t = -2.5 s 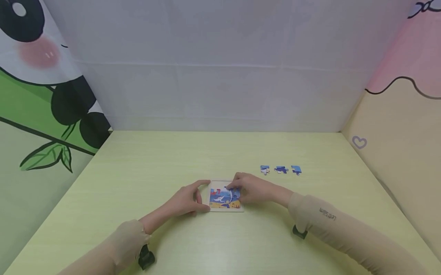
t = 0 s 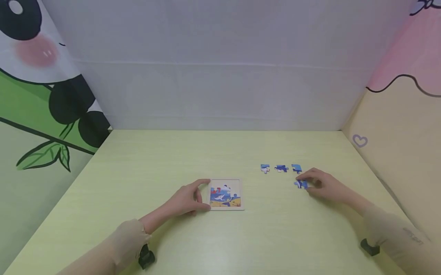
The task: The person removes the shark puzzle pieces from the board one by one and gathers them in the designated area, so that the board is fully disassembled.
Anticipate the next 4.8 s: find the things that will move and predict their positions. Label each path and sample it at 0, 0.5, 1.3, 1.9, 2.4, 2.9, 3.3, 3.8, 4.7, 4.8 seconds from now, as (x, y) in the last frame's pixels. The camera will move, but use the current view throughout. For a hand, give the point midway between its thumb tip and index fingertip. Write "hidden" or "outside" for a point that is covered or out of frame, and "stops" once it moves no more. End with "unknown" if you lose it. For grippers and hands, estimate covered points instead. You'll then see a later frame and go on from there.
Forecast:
right hand: (295, 184) (295, 183) (296, 183) (293, 182) (268, 171) (234, 179) (222, 188) (221, 191) (217, 193) (217, 193)

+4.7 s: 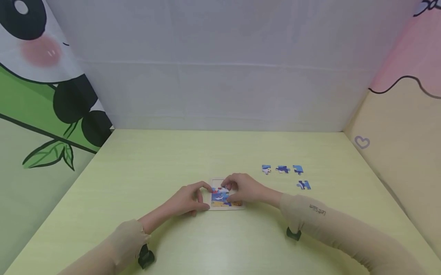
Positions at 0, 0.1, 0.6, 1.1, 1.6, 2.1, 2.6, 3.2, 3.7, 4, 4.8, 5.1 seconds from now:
white and blue shark puzzle piece: (225, 193) (225, 193) (233, 191) (255, 185) (276, 184) (288, 186) stops
right hand: (218, 193) (218, 193) (227, 191) (249, 184) (270, 181) (282, 185) (283, 185) (281, 184) (280, 181) (269, 176) (227, 181) (219, 187)

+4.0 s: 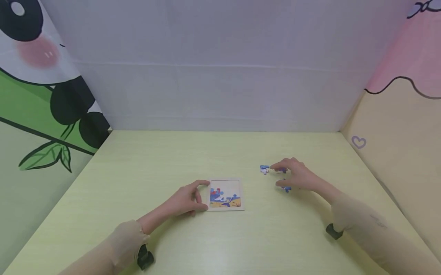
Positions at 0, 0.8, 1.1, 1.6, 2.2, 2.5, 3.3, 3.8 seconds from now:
blue and red puzzle piece: (216, 192) (216, 192) (216, 192) (216, 192) (217, 193) (217, 192) (222, 189) (240, 186)
right hand: (267, 176) (225, 181) (217, 188) (213, 194) (213, 191) (213, 191) (218, 188) (235, 184)

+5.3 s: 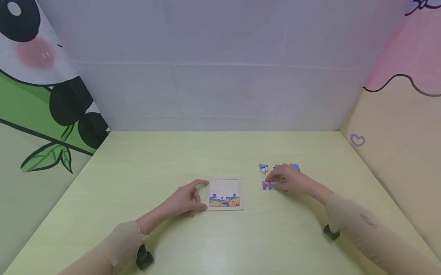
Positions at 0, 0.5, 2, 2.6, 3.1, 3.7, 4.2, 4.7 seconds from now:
left hand: (202, 195) (202, 194) (202, 194) (204, 193) (205, 193) (208, 203) stops
right hand: (263, 185) (264, 184) (228, 196) (228, 200) stops

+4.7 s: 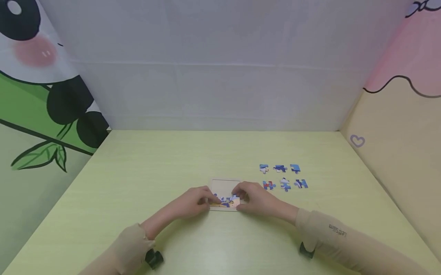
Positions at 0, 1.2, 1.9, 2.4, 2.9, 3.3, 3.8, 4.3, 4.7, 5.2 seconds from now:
orange and blue corner puzzle piece: (235, 200) (235, 201) (235, 201) (238, 199) (259, 195) (279, 198) (298, 202) (310, 201) stops
left hand: (208, 203) (209, 202) (207, 192) stops
right hand: (228, 201) (228, 200) (227, 200) (230, 197) (251, 193) (272, 199) (291, 202) (301, 201) (302, 201) (301, 196)

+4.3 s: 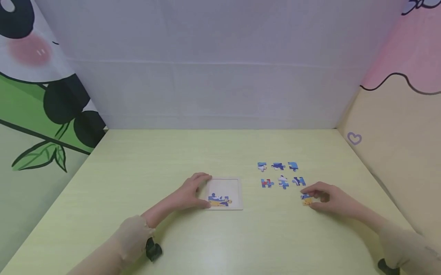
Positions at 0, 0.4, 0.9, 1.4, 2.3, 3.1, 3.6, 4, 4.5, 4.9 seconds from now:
right hand: (299, 199) (300, 198) (299, 194) (276, 182) (224, 193) (218, 201) (218, 202) (218, 205) (219, 206) (222, 206)

